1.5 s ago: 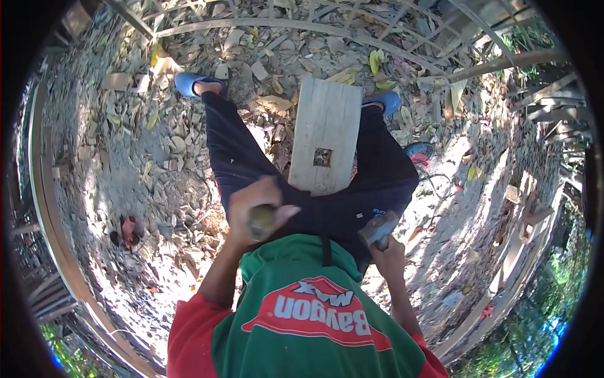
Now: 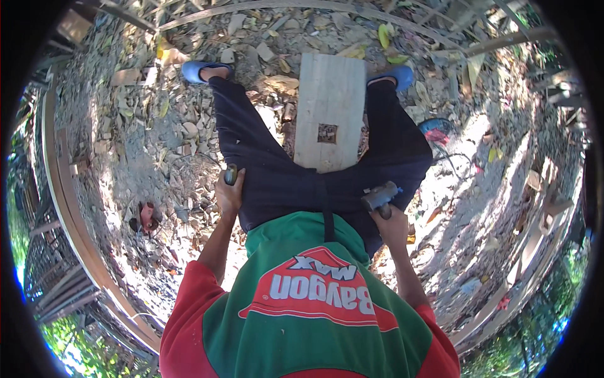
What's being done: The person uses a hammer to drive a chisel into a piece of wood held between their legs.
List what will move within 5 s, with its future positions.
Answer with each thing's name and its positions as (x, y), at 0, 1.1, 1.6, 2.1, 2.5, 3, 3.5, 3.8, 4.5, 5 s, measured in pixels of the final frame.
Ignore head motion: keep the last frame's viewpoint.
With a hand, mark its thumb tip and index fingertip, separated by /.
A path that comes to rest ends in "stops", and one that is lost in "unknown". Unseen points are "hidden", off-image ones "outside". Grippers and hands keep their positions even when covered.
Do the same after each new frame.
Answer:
wood chisel: (230, 176) (347, 167) (344, 154) (339, 150) (337, 158) (323, 172) (324, 160) (321, 149) (296, 84) (341, 218)
steel-headed hammer: (381, 199) (386, 212) (411, 210) (397, 216) (382, 193) (383, 205) (374, 222) (331, 164) (388, 215) (390, 223)
left hand: (244, 170)/(233, 174) (371, 187)/(361, 175) (362, 159)/(354, 151) (350, 151)/(349, 138) (348, 194)/(358, 183) (345, 174)/(335, 163) (344, 159)/(335, 156) (337, 151)/(329, 146) (316, 54)/(310, 68) (348, 212)/(360, 211)
right hand: (372, 210)/(381, 214) (373, 223)/(380, 228) (386, 219)/(396, 222) (361, 199)/(371, 192) (371, 205)/(377, 193) (367, 217)/(374, 205) (355, 226)/(360, 208) (337, 183)/(345, 176) (374, 231)/(378, 225) (365, 244)/(369, 226)

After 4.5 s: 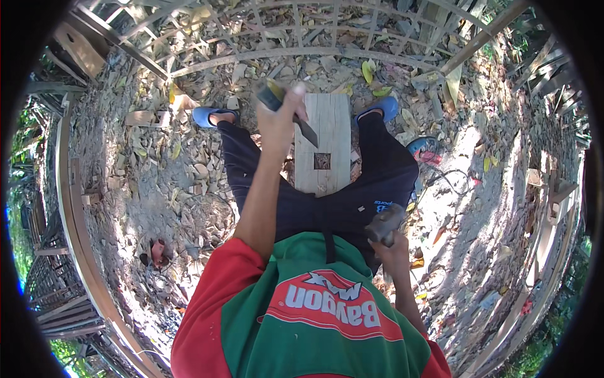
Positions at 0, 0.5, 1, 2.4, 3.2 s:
wood chisel: (288, 112) (334, 217) (346, 224) (349, 230) (367, 167)
steel-headed hammer: (385, 226) (381, 221) (370, 242) (370, 241) (389, 170)
left hand: (300, 87)/(297, 100) (338, 207)/(352, 212) (359, 230)/(358, 215) (318, 218)/(319, 210) (282, 123)/(277, 123)
right hand: (373, 242)/(377, 237) (362, 244)/(364, 230) (357, 256)/(361, 252) (355, 249)/(358, 247) (377, 181)/(384, 186)

